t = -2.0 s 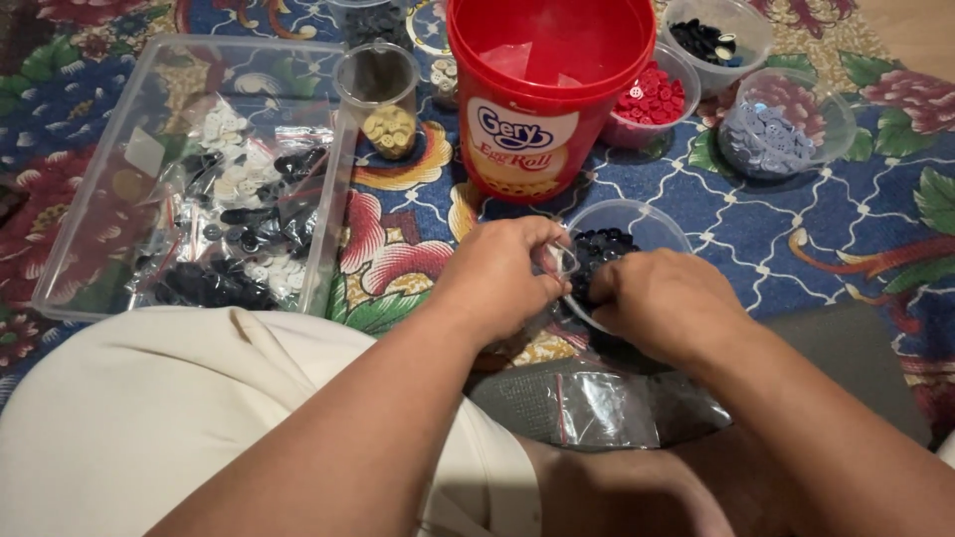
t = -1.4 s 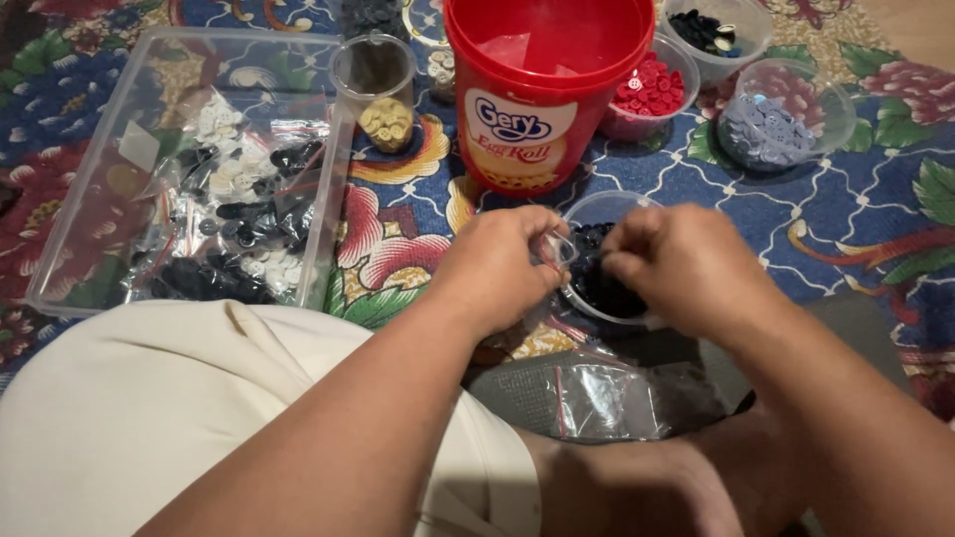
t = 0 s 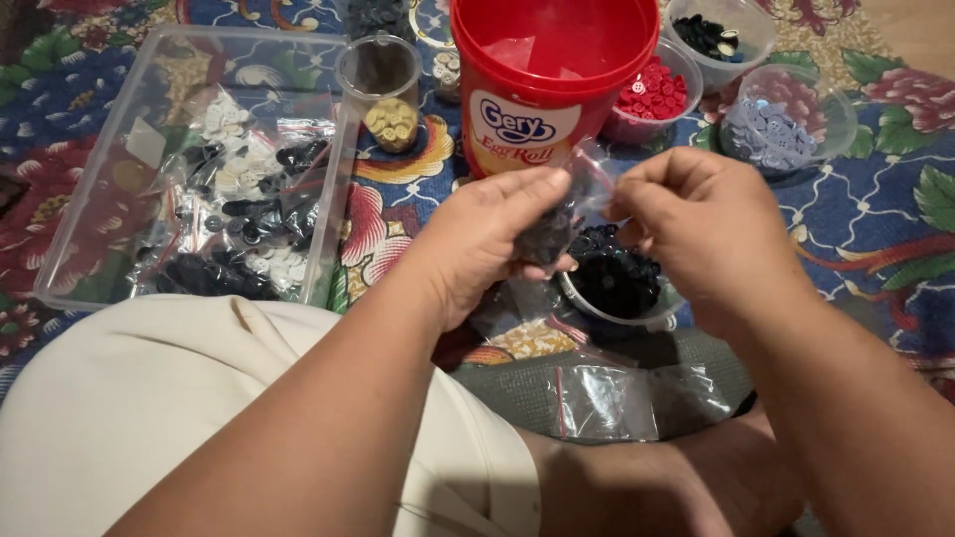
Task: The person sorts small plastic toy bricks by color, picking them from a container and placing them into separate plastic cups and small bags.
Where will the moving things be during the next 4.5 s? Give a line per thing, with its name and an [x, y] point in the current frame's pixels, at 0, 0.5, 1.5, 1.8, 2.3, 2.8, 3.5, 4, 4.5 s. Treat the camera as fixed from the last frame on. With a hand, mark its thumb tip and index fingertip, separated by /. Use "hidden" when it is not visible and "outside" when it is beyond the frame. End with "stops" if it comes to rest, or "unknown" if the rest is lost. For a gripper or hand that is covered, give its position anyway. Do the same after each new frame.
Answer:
small clear zip bag of black buttons: [558, 218] [558, 234] [541, 266] [545, 274] [482, 219] [175, 131] stops
small clear zip bag with red strip: hidden hidden hidden hidden [507, 306] [515, 304] [555, 222] [551, 253] [562, 270]
left hand: [557, 181]/[573, 183] [570, 203]/[578, 193] [548, 216]/[555, 222] [559, 237]/[555, 242] [475, 178]/[473, 188] [487, 280]/[477, 276] [524, 226]/[523, 227] [531, 233]/[533, 239] [586, 290]/[563, 273]
right hand: [625, 195]/[622, 199] [603, 200]/[599, 212] [592, 224]/[584, 228] [586, 230]/[577, 238] [576, 227]/[578, 187] [591, 280]/[587, 260] [571, 266]/[574, 194] [599, 239]/[589, 239] [571, 239]/[585, 266]

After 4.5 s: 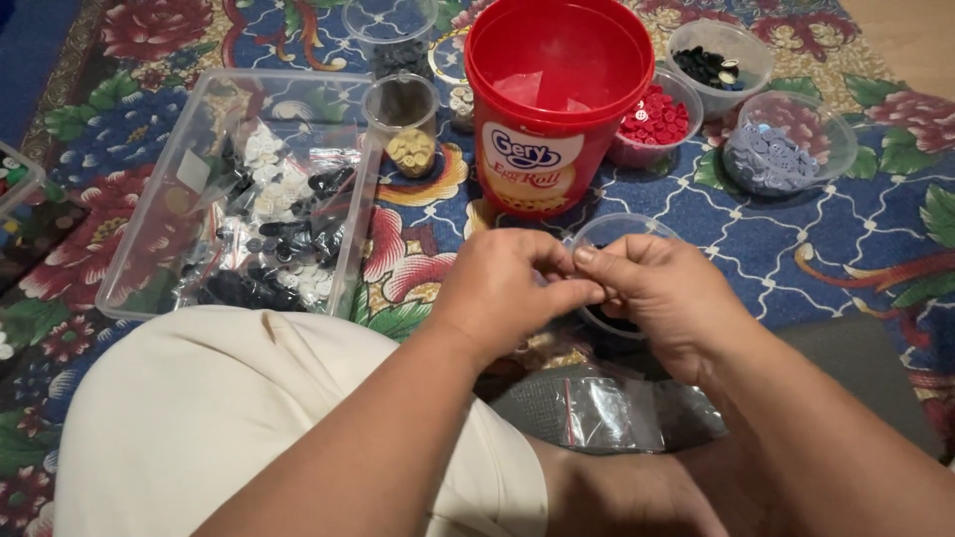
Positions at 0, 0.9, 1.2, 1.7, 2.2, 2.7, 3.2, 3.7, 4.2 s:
small clear zip bag with red strip: [567, 277] [548, 225] [576, 250] [579, 271] [568, 267] [559, 258] stops
left hand: [592, 297]/[571, 282] [570, 269]/[577, 268] [581, 273]/[561, 271] [569, 295]/[576, 220] [548, 275]/[549, 266] [539, 277]/[536, 253] [540, 282]/[528, 260] [538, 284]/[532, 254] [545, 292]/[538, 241]
right hand: [578, 250]/[592, 275] [599, 268]/[588, 259] [598, 264]/[598, 253] [586, 269]/[590, 255] [569, 293]/[558, 286] [623, 288]/[618, 267] [621, 302]/[623, 250] [642, 292]/[615, 270] [634, 263]/[626, 247]

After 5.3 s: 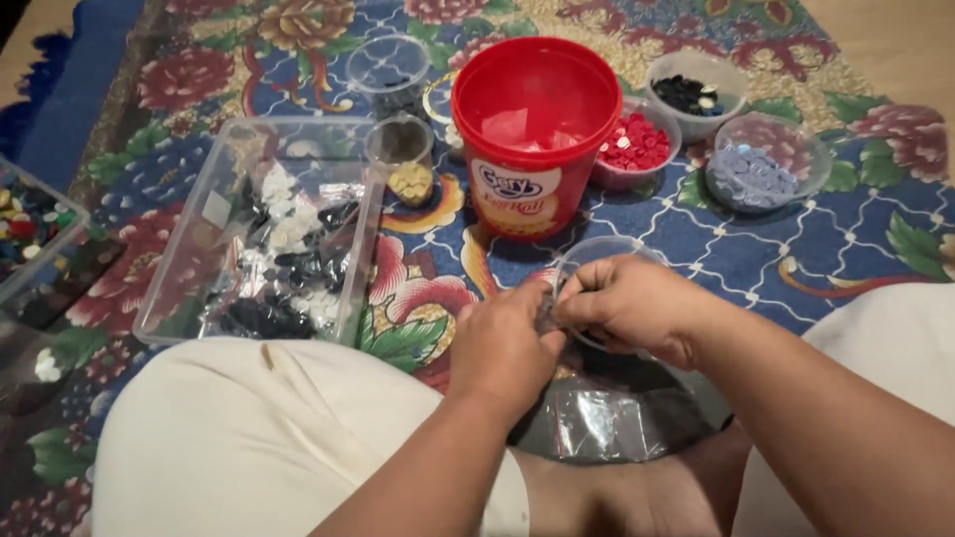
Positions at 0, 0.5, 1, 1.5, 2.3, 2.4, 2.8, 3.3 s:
left hand: [554, 337]/[548, 293] [552, 345]/[546, 309] [552, 344]/[547, 297] [558, 349]/[558, 309] [561, 351]/[559, 315] [560, 350]/[560, 317] [568, 353]/[558, 333] [562, 345]/[553, 321]
right hand: [563, 318]/[564, 317] [555, 313]/[554, 322] [539, 306]/[558, 335] [550, 319]/[564, 339] [552, 330]/[559, 323] [557, 329]/[561, 322] [564, 311]/[547, 308] [578, 305]/[553, 309]

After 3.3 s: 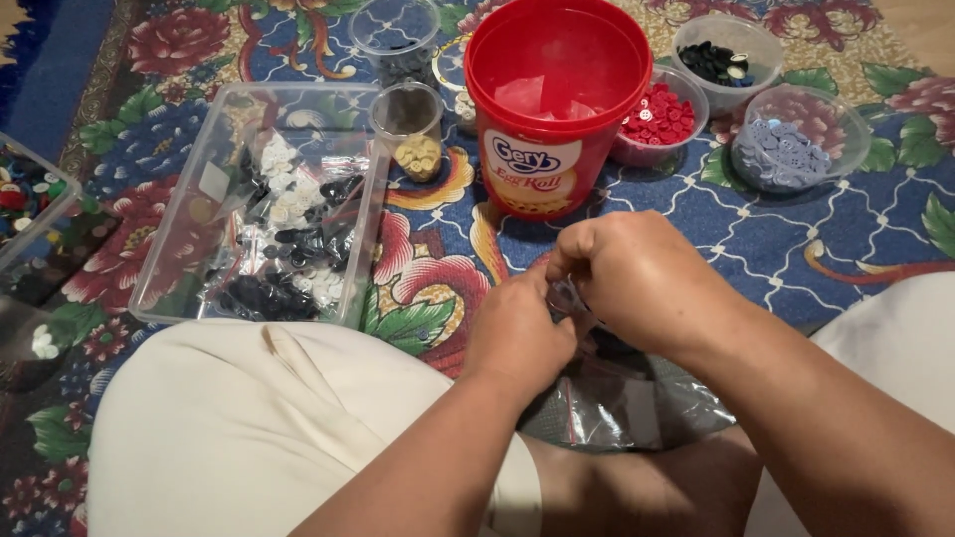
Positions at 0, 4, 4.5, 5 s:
small clear zip bag with red strip: [564, 298] [532, 296] [538, 296] [550, 282]
left hand: [566, 325]/[556, 300] [558, 322]/[528, 291] [564, 315]/[534, 285] [574, 305]/[543, 275]

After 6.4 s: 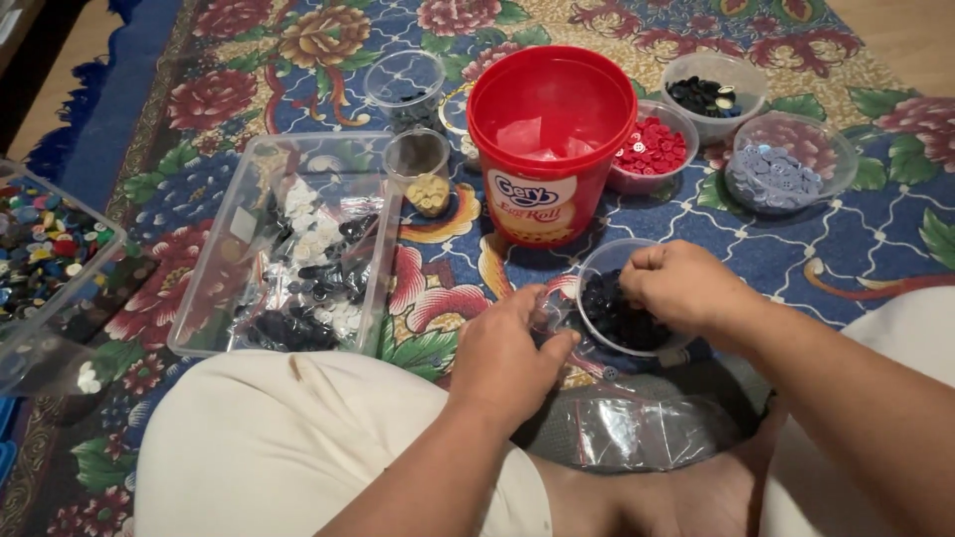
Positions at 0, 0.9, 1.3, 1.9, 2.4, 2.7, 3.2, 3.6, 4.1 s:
small clear zip bag with red strip: [554, 312] [555, 324] [556, 326] [559, 319] [554, 323] [554, 333] [553, 327] stops
left hand: [568, 344]/[543, 296] [557, 351]/[558, 301] [559, 357]/[559, 304] [571, 350]/[552, 297] [570, 353]/[549, 299] [560, 351]/[555, 300] [557, 354]/[560, 313] [555, 352]/[556, 308] [559, 350]/[561, 296]
right hand: [622, 291]/[621, 302] [562, 339]/[566, 340] [568, 342]/[572, 343] [612, 332]/[607, 325] [611, 314]/[611, 310] [569, 333]/[566, 331] [569, 342]/[574, 359] [577, 333]/[579, 328] [560, 338]/[568, 337]

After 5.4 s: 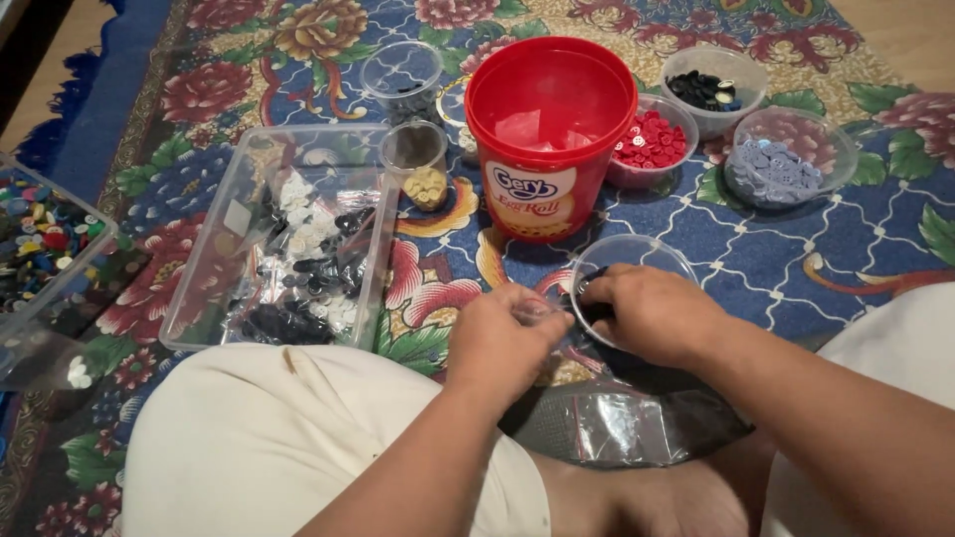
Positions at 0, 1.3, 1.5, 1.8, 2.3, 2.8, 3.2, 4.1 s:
small clear zip bag with red strip: [542, 309] [550, 335] [545, 330] [546, 331] [547, 338] [548, 336] [548, 334] [542, 327]
left hand: [565, 329]/[552, 321] [572, 366]/[565, 353] [569, 368]/[566, 353] [573, 371]/[571, 351] [585, 374]/[566, 353] [584, 367]/[564, 349] [573, 356]/[569, 342] [584, 353]/[567, 341]
right hand: [602, 324]/[595, 315] [562, 332]/[551, 327] [559, 344]/[549, 335] [554, 347]/[551, 340] [557, 356]/[559, 353] [560, 343]/[548, 342] [565, 328]/[539, 329] [561, 329]/[515, 315]

